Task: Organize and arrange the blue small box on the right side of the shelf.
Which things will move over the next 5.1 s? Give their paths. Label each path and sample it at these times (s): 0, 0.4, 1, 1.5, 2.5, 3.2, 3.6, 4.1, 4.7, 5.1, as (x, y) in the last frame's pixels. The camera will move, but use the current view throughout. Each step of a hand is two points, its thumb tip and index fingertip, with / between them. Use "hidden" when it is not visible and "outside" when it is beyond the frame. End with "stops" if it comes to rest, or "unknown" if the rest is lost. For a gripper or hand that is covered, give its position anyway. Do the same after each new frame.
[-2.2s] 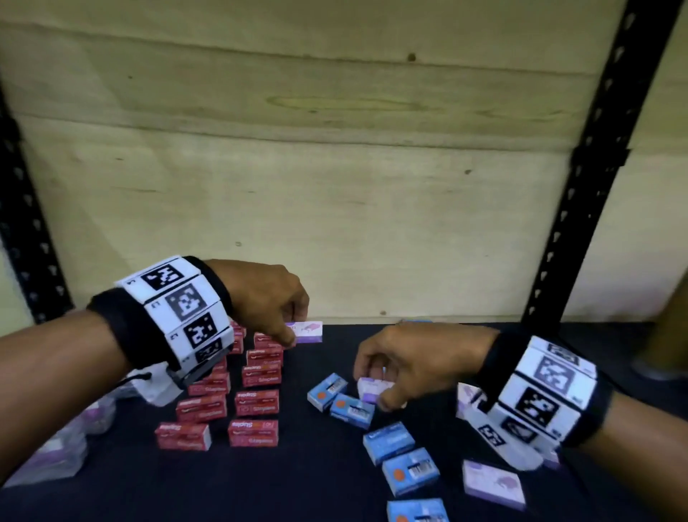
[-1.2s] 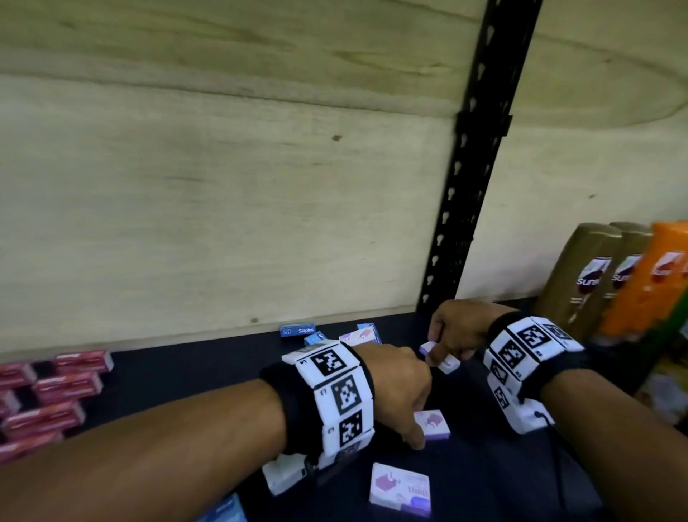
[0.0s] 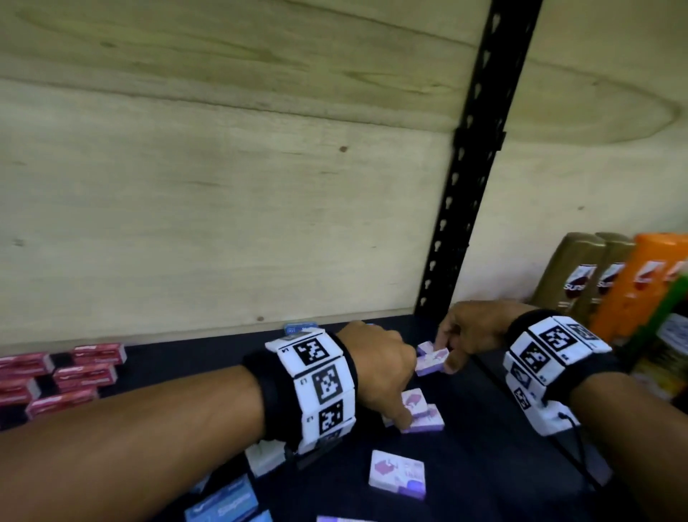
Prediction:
small purple and white box: (432, 362) (443, 381) hidden hidden hidden hidden hidden hidden hidden hidden
small blue staples box: (301, 327) (301, 327) (300, 326) (302, 329) (249, 355) (226, 342) (229, 339) (214, 341) stops
small blue staples box: hidden hidden (366, 334) (366, 335) (357, 335) (265, 337) stops
small blue staples box: hidden hidden (292, 377) (292, 377) (292, 377) (292, 377) (292, 377) (292, 377) (289, 372) (284, 362)
small blue staples box: (155, 445) (155, 445) (155, 445) (155, 445) (155, 445) (155, 445) (155, 445) (155, 445) (172, 416) (178, 387)
left hand: (413, 424)/(390, 395) (408, 409)/(384, 383) (293, 340)/(300, 319) (293, 331)/(297, 321) (242, 356)/(249, 344) (216, 342)/(222, 326) (220, 343)/(218, 324) (193, 370)/(181, 354) (142, 446)/(196, 399) (162, 392)/(210, 363)
right hand: (444, 372)/(439, 359) (440, 377)/(445, 363) (356, 344)/(361, 320) (365, 352)/(372, 328) (371, 344)/(370, 333) (278, 342)/(280, 330) (278, 341)/(280, 324) (306, 389)/(299, 361) (306, 378)/(300, 364) (293, 355)/(299, 356)

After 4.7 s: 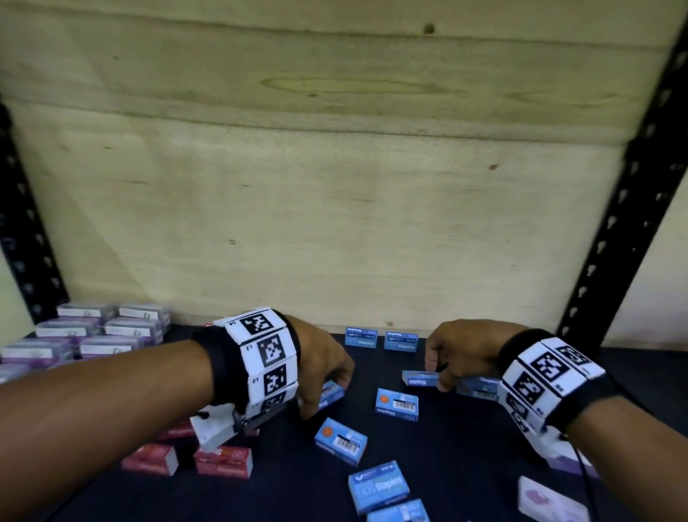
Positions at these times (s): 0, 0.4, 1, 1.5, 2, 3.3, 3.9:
small blue staples box: (421, 378) (416, 368) (405, 359) stops
small blue staples box: (397, 404) (397, 404) (397, 404) (397, 404) (397, 404) (409, 370) (407, 372)
small blue staples box: (328, 394) (329, 370) (350, 356) (359, 353) stops
small blue staples box: (341, 440) (341, 440) (341, 440) (341, 440) (342, 441) (359, 372) (362, 372)
left hand: (311, 412)/(345, 383) (321, 372)/(353, 355) (341, 355)/(371, 345) (351, 353)/(360, 333) (331, 436)/(344, 406) (359, 360)/(349, 360) (357, 371)/(345, 355)
right hand: (439, 386)/(431, 373) (426, 363)/(430, 364) (415, 354)/(418, 351) (414, 351)/(419, 354) (412, 392)/(424, 375) (420, 362)/(424, 368) (421, 362)/(422, 361)

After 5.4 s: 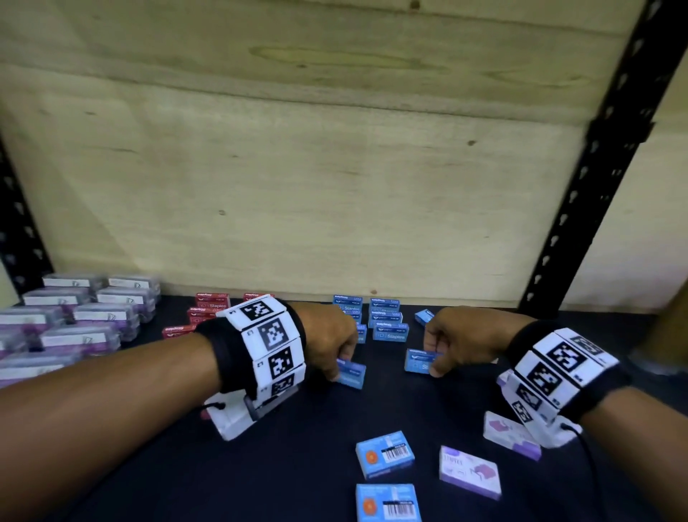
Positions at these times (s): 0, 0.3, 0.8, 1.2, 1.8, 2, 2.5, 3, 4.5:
small blue staples box: (423, 362) (411, 356) (399, 352) stops
small blue staples box: hidden hidden hidden hidden (484, 350) (484, 348) (479, 353) (476, 358) (402, 379)
small blue staples box: (348, 373) (343, 363) (354, 353) (357, 351) stops
small blue staples box: (385, 453) (385, 453) (385, 453) (385, 453) (385, 453) (385, 454) (380, 441) (361, 389) hidden
left hand: (342, 376)/(348, 359) (333, 363)/(324, 351) (347, 349)/(344, 332) (351, 348)/(346, 331) (377, 370)/(365, 351) (407, 434)/(386, 412) (390, 454)/(385, 424) (372, 382)/(360, 387) (390, 463)/(371, 434)
right hand: (430, 375)/(432, 357) (415, 360)/(418, 349) (402, 354)/(407, 345) (400, 353)/(403, 341) (471, 340)/(465, 333) (489, 357)/(483, 343) (486, 369)/(464, 341) (476, 382)/(457, 350) (429, 399)/(424, 363)

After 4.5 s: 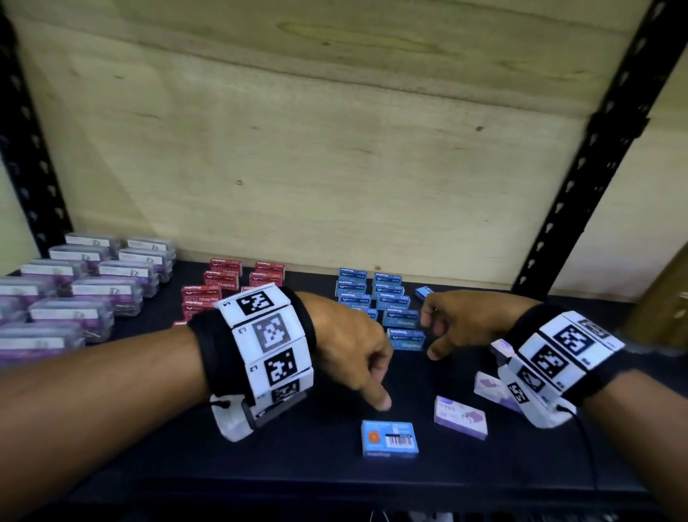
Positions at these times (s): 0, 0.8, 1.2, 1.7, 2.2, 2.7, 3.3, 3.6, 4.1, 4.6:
small blue staples box: (424, 293) (424, 293) (425, 295) (425, 294) (450, 327) (419, 361) (414, 364) (403, 354) stops
small blue staples box: (389, 438) (371, 380) (352, 366) (357, 365) (358, 363) (364, 360) (364, 360) (353, 349) stops
left hand: (393, 401)/(375, 381) (364, 383)/(358, 380) (350, 353)/(344, 355) (355, 354)/(348, 352) (355, 354)/(343, 352) (358, 349)/(348, 341) (359, 354)/(347, 343) (381, 346)/(365, 316) (460, 419)/(442, 390) (448, 440)/(453, 404)
right hand: (427, 358)/(424, 328) (441, 323)/(448, 317) (426, 308)/(448, 306) (430, 304)/(451, 298) (458, 337)/(464, 324) (429, 370)/(433, 351) (424, 378)/(428, 358) (451, 371)/(448, 347) (503, 402)/(498, 376) (503, 417)/(492, 382)

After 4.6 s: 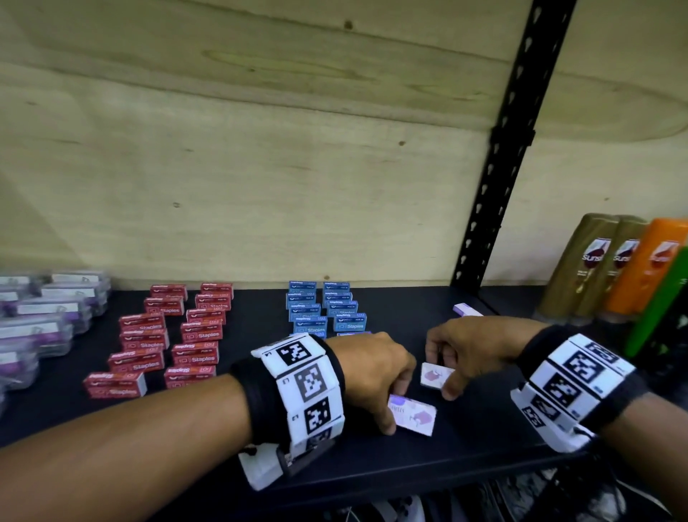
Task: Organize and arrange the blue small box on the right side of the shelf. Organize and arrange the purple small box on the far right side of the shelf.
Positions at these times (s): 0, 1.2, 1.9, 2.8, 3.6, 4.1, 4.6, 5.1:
small purple and white box: (467, 311) (467, 311) (467, 311) (467, 311) (467, 311) (470, 311) (460, 312) (452, 303)
small purple and white box: (449, 344) (449, 344) (449, 344) (449, 344) (449, 344) (452, 344) (441, 344) (414, 309)
small purple and white box: (439, 377) (439, 295) (428, 285) stops
small purple and white box: (412, 414) (391, 298) (394, 284) (406, 282) hidden hidden (417, 269) (417, 269)
left hand: (397, 428)/(399, 394) (385, 297)/(386, 297) (388, 289)/(380, 282) (405, 284)/(398, 278) unknown
right hand: (445, 400)/(434, 369) (447, 294)/(439, 288) (435, 289)/(432, 284) (430, 291)/(428, 286) (433, 294)/(427, 282) (458, 312)/(478, 311) (461, 315)/(465, 312) (445, 307)/(452, 310)

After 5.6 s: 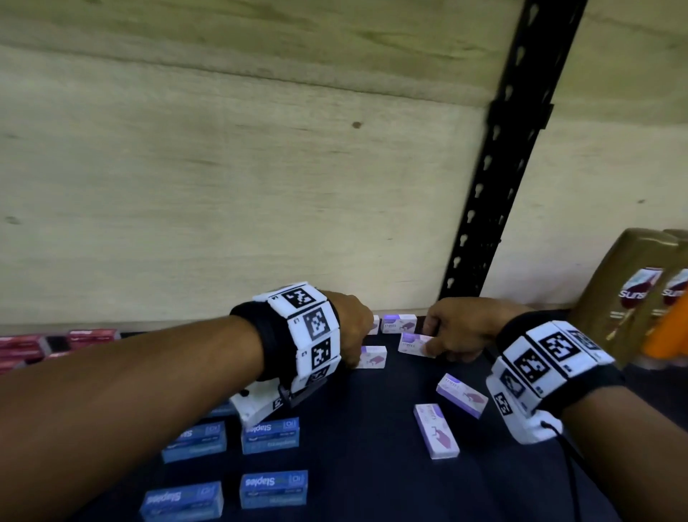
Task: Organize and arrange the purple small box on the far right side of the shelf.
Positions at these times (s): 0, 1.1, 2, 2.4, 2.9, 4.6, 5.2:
small purple and white box: (436, 430) (436, 430) (436, 430) (436, 440) (412, 440) (381, 368) (379, 371)
small purple and white box: (462, 395) (462, 395) (462, 395) (464, 397) (458, 399) (424, 360) (427, 366)
left hand: (361, 352)/(360, 337) (362, 327)/(365, 323) (403, 406)/(417, 383) (431, 426)/(451, 405) (397, 446)/(399, 412) (374, 358)/(375, 345) (328, 344)/(308, 325)
right hand: (421, 352)/(428, 351) (415, 340)/(414, 332) (444, 373)/(462, 377) (464, 404)/(471, 393) (470, 424)/(465, 398) (430, 358)/(425, 346) (408, 322)/(442, 332)

